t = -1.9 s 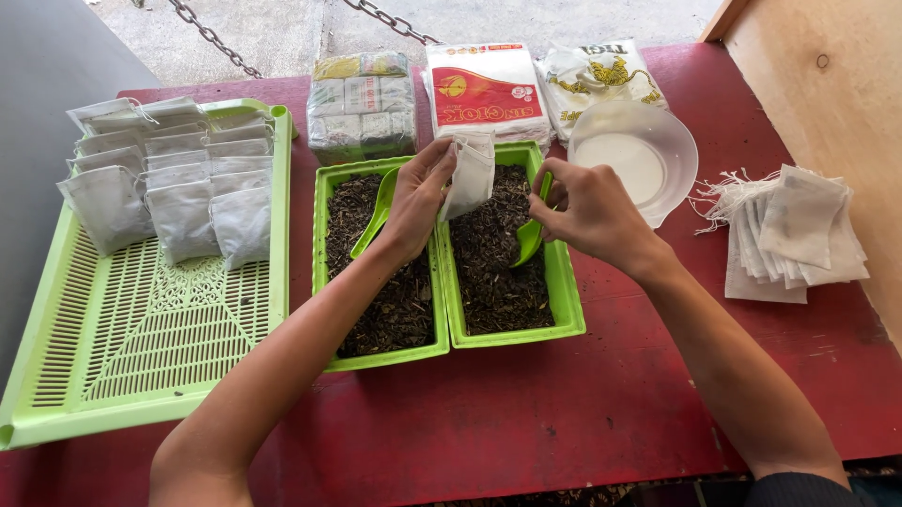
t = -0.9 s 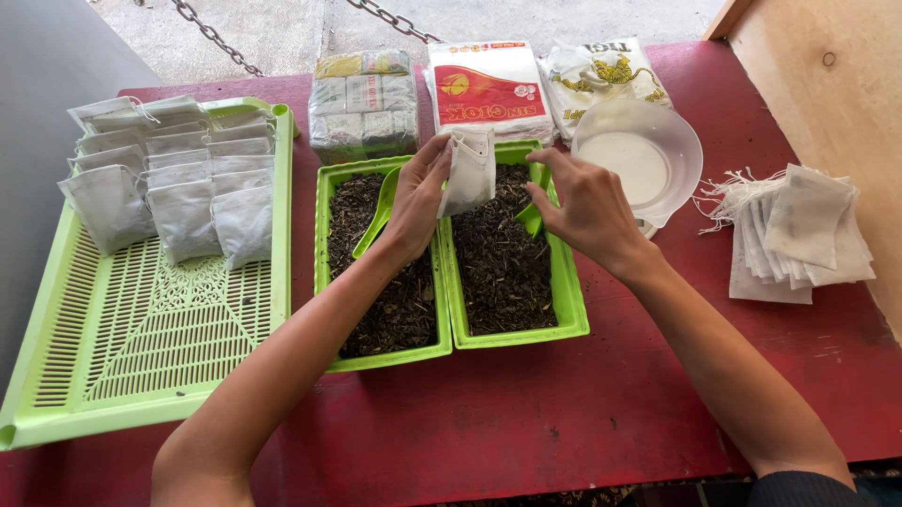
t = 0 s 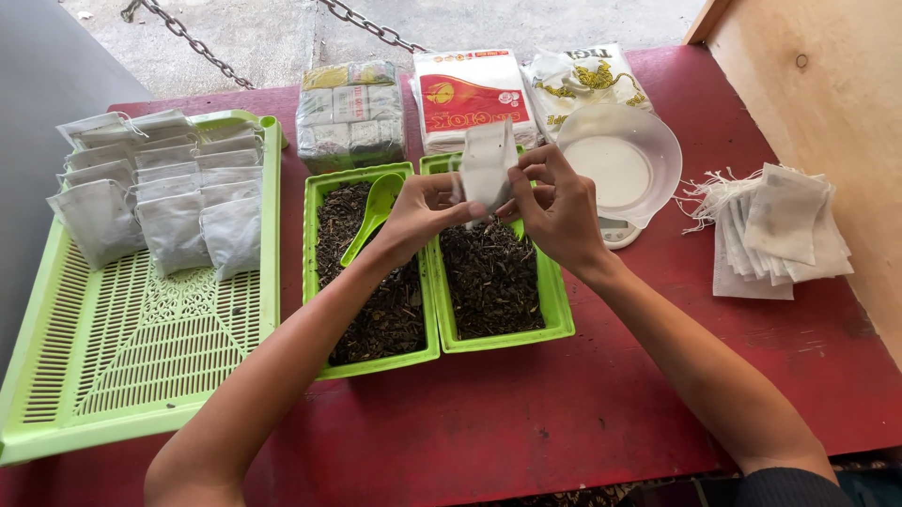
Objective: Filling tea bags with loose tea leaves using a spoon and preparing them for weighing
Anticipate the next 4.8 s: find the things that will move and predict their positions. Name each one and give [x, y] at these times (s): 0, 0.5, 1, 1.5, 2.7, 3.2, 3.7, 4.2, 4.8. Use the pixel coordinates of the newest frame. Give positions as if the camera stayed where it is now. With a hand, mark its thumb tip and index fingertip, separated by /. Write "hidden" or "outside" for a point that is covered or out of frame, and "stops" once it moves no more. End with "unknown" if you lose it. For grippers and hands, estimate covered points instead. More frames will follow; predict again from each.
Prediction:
white drawstring tea bag with tea leaves: [488, 169] [481, 174] [489, 159] [493, 165] [491, 168] [488, 172] [491, 173] [496, 188] [504, 166]
left hand: [486, 211]/[487, 190] [485, 199]/[487, 186] [485, 193]/[482, 180] [484, 183]/[485, 171] [484, 185]/[483, 180] [489, 195]/[483, 182] [489, 198]/[481, 184] [487, 189]/[489, 182] [488, 193]/[482, 162]
right hand: [512, 174]/[513, 169] [491, 196]/[496, 183] [492, 197]/[496, 181] [488, 202]/[493, 175] [492, 195]/[488, 174] [490, 198]/[486, 180] [495, 199]/[489, 180] [504, 190]/[499, 179] [505, 181]/[499, 172]

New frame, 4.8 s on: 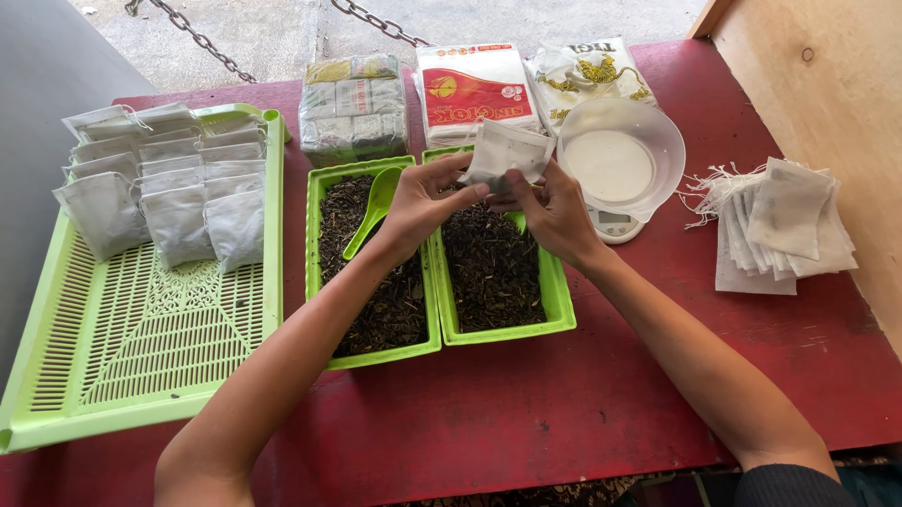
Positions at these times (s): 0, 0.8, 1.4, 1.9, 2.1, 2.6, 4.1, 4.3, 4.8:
white drawstring tea bag with tea leaves: [506, 159] [502, 166] [492, 167] [506, 173] [550, 150] [646, 121] [628, 155] stops
left hand: [490, 187]/[484, 156] [490, 189]/[487, 172] [484, 174]/[483, 183] [511, 187]/[505, 172] [553, 171]/[548, 158] [643, 130]/[631, 124] [610, 161]/[603, 153] [610, 166]/[609, 167] [617, 164]/[611, 152]
right hand: [507, 174]/[501, 166] [490, 206]/[488, 202] [499, 183]/[487, 180] [515, 177]/[514, 172] [555, 144]/[557, 139] [659, 132]/[657, 120] [656, 146]/[660, 129] [630, 170]/[624, 162] [627, 166]/[623, 137]

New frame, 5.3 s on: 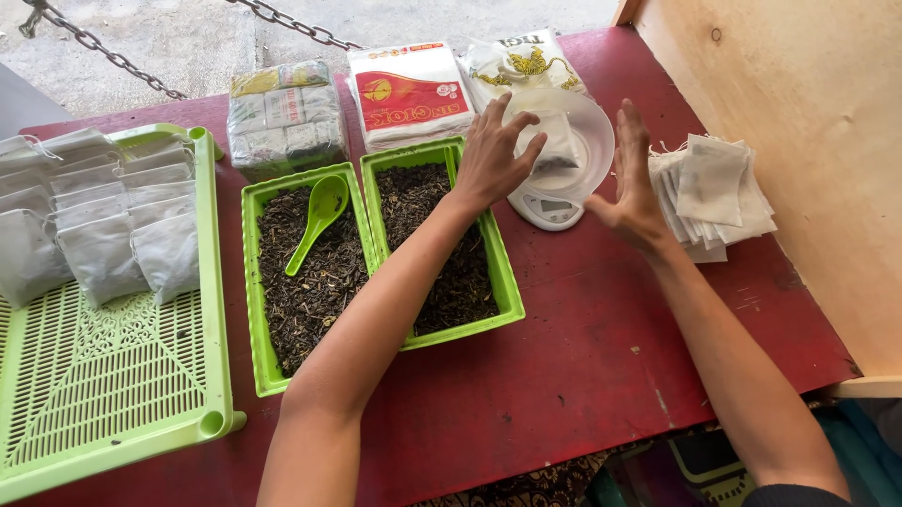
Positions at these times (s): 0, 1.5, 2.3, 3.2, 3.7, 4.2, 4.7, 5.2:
left hand: [546, 138]/[539, 124] [546, 137]/[541, 124] [543, 133]/[540, 123] [544, 136]/[539, 132] [545, 136]/[541, 137] [555, 147]/[549, 146] [556, 153]/[552, 152] [557, 154]/[553, 149]
right hand: [588, 202]/[629, 102] [561, 210]/[632, 118] [617, 188]/[643, 115] [622, 173]/[604, 149] [615, 171]/[598, 157] stops

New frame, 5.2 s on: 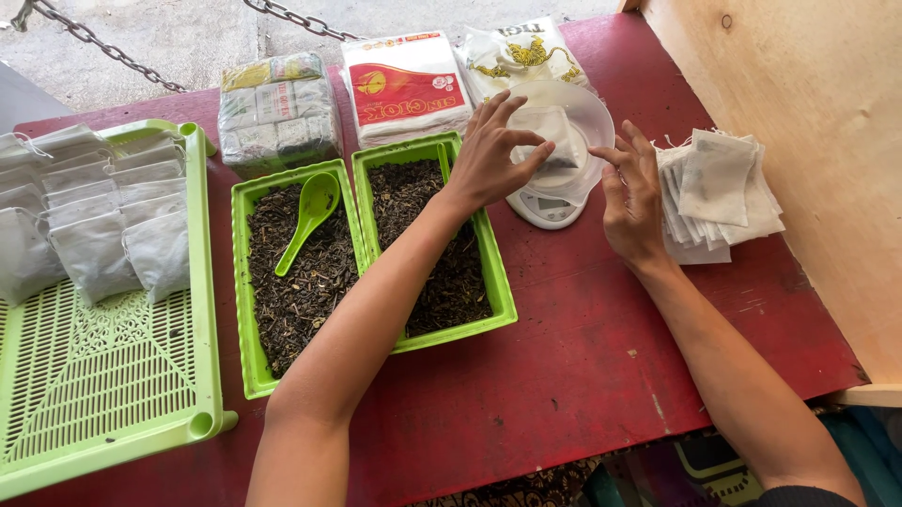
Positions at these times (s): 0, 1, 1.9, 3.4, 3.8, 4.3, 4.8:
white drawstring tea bag with tea leaves: [548, 139] [548, 139] [548, 139] [556, 138] [556, 136] [566, 146] [571, 154]
left hand: [552, 149]/[549, 143] [543, 158]/[547, 153] [544, 158]/[543, 152] [536, 143]/[530, 144] [540, 152]/[537, 150] [541, 154]/[539, 152] [545, 162]/[547, 154]
right hand: [609, 169]/[592, 152] [604, 170]/[575, 157] [602, 171]/[576, 156] [588, 183]/[564, 169] [587, 181]/[564, 169] [589, 174]/[622, 127] [580, 176]/[631, 122]

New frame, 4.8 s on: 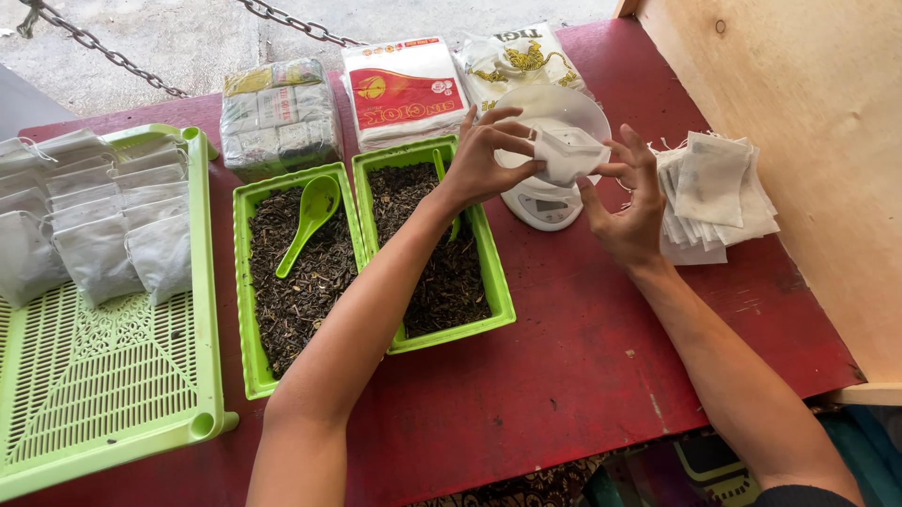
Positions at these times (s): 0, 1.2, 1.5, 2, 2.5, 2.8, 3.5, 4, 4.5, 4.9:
white drawstring tea bag with tea leaves: [567, 156] [560, 167] [553, 167] [556, 164] [551, 165] [550, 137] [548, 140] [556, 141] [553, 142] [555, 134]
left hand: [541, 165]/[543, 157] [546, 180]/[543, 165] [544, 174]/[541, 162] [545, 171]/[540, 156] [540, 172]/[541, 156] [541, 152]/[536, 153] [534, 157]/[527, 157] [539, 155]/[535, 147] [542, 149]/[531, 142] [540, 143]/[535, 135]
right hand: [576, 178]/[625, 125] [574, 180]/[585, 180] [573, 181]/[582, 165] [576, 178]/[586, 166] [587, 172]/[582, 164] [591, 171]/[602, 142] [587, 177]/[582, 163] [583, 175]/[576, 168] [578, 168]/[607, 121] [551, 156]/[559, 136]

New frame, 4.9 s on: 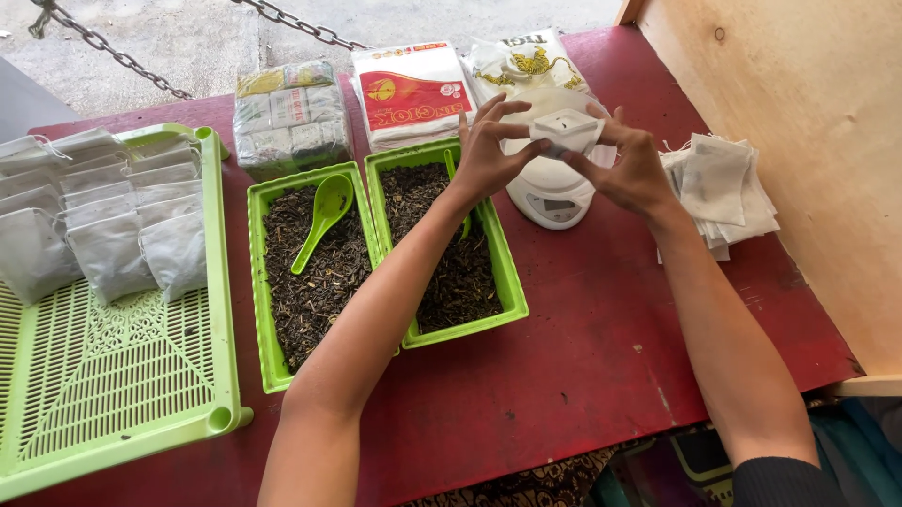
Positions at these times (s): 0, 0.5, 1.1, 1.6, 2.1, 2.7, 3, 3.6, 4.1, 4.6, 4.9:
white drawstring tea bag with tea leaves: [565, 135] [562, 127] [561, 139] [562, 140] [560, 138] [553, 133] [554, 136] [559, 126] [563, 112] [558, 124] [558, 125]
right hand: [562, 156]/[569, 137] [570, 132]/[567, 119] [560, 144]/[557, 127] [570, 138]/[554, 134] [568, 145]/[567, 136] [584, 128]/[578, 118] [571, 133]/[572, 129] [570, 135]/[572, 128] [556, 126]/[555, 125] [560, 130]/[560, 133] [562, 120]/[565, 123]

